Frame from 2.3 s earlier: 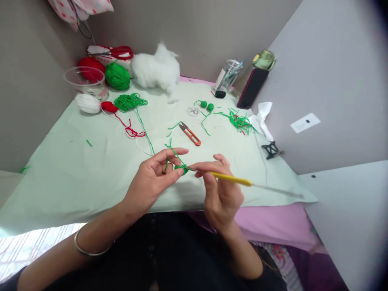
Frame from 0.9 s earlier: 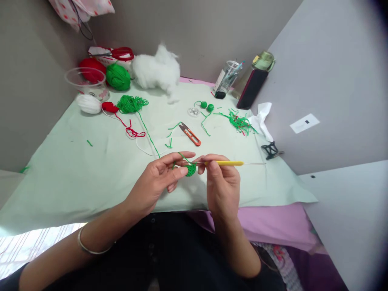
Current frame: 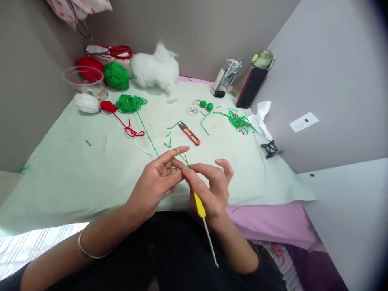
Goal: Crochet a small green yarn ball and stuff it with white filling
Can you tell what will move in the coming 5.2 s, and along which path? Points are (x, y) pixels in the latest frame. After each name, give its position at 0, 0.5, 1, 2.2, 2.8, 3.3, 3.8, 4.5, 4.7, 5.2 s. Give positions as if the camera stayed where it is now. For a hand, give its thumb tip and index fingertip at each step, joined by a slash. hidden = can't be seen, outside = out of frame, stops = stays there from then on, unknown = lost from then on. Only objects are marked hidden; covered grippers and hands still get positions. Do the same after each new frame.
yellow-handled crochet hook: (199, 205) (226, 173) (223, 170) (209, 191) (226, 162) (199, 205) (226, 175) (227, 162) (229, 162) (202, 209)
right hand: (192, 176)/(183, 172) (200, 167)/(191, 164) (204, 165)/(196, 164) (194, 172)/(184, 167) (212, 160)/(204, 161) (193, 176)/(183, 173) (199, 168)/(190, 164) (214, 161)/(205, 161) (214, 162)/(204, 164) (193, 177)/(182, 174)

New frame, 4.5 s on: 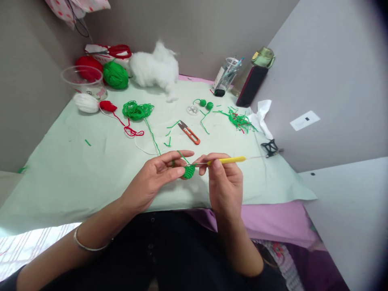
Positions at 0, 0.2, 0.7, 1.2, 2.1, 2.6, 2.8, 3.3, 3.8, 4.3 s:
yellow-handled crochet hook: (227, 161) (229, 161) (201, 208) (221, 179) (229, 166) (227, 166) (226, 159) (206, 203) (210, 193) (233, 166)
left hand: (187, 168)/(194, 154) (187, 168)/(192, 152) (191, 170)/(193, 152) (191, 168)/(192, 149) (192, 168)/(192, 145) (194, 173)/(196, 151) (192, 171)/(193, 152) (190, 167)/(192, 149) (191, 167)/(195, 151) (188, 164)/(193, 154)
right hand: (214, 160)/(205, 160) (214, 161)/(203, 163) (193, 176)/(182, 173) (197, 170)/(189, 165) (209, 163)/(201, 163) (207, 163)/(200, 162) (214, 159)/(205, 162) (194, 176)/(185, 171) (195, 172)/(187, 166) (218, 162)/(208, 160)

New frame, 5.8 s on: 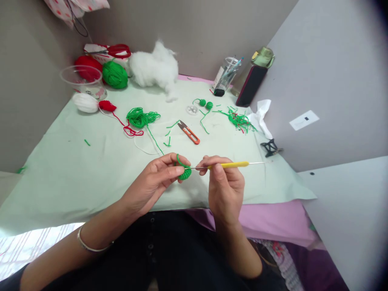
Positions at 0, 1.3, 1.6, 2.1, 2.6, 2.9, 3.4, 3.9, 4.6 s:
yellow-handled crochet hook: (229, 165) (202, 201) (234, 168) (238, 173) (227, 160) (201, 200) (226, 173) (223, 169) (199, 202)
left hand: (186, 167)/(188, 167) (190, 172)/(177, 135) (188, 165)/(188, 144) (186, 160)/(190, 149) (187, 167)/(189, 150) (189, 171)/(186, 147) (191, 169)/(191, 148) stops
right hand: (214, 164)/(205, 165) (189, 178)/(180, 171) (214, 164)/(203, 163) (212, 166)/(202, 162) (214, 160)/(204, 163) (190, 176)/(179, 172) (201, 168)/(192, 163) (205, 164)/(196, 162) (192, 174)/(182, 171)

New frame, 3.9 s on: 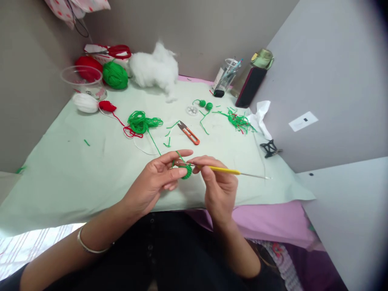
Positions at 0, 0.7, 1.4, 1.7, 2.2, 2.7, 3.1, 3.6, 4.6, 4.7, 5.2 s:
yellow-handled crochet hook: (223, 170) (199, 203) (239, 175) (229, 166) (231, 183) (202, 206) (225, 177) (225, 170) (202, 200) (233, 181) (213, 191)
loose bundle of green yarn: (142, 122) (142, 122) (142, 128) (144, 130) stops
right hand: (205, 165)/(197, 162) (192, 175)/(182, 172) (212, 167)/(202, 163) (208, 163)/(200, 161) (208, 175)/(196, 170) (191, 177)/(182, 173) (204, 169)/(195, 166) (207, 165)/(197, 163) (193, 175)/(185, 171) (207, 171)/(197, 167) (199, 171)/(191, 167)

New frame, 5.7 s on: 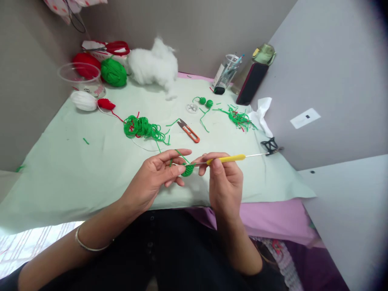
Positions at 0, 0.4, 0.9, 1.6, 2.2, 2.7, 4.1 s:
yellow-handled crochet hook: (227, 159) (228, 180) (231, 170) (227, 168) (222, 189) (235, 177) (218, 182)
left hand: (190, 167)/(193, 152) (188, 167)/(188, 150) (190, 165)/(193, 149) (190, 165)/(193, 151) (188, 168)/(186, 148) (189, 163)/(192, 149) (187, 171)/(190, 150)
right hand: (213, 159)/(203, 160) (205, 172)/(193, 169) (211, 166)/(200, 165) (206, 163)/(197, 161) (201, 174)/(190, 172) (212, 169)/(202, 166) (200, 172)/(189, 171)

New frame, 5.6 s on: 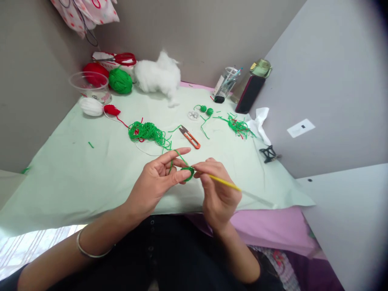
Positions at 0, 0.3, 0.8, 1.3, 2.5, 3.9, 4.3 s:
yellow-handled crochet hook: (224, 182) (236, 176) (228, 166) (216, 203) (225, 177) (230, 179) (224, 166)
small green crochet piece: (189, 173) (183, 168) (188, 175) (183, 172) (187, 175) (181, 169) (189, 173)
left hand: (192, 171)/(192, 150) (188, 164)/(191, 154) (190, 171)/(191, 157) (187, 174)/(191, 157) (192, 173)/(193, 154) (189, 163)/(193, 154) (190, 171)/(194, 155)
right hand: (199, 174)/(192, 167) (214, 170)/(206, 166) (215, 166)/(206, 165) (200, 184)/(189, 182) (206, 171)/(196, 168) (206, 170)/(199, 166) (210, 165)/(202, 163)

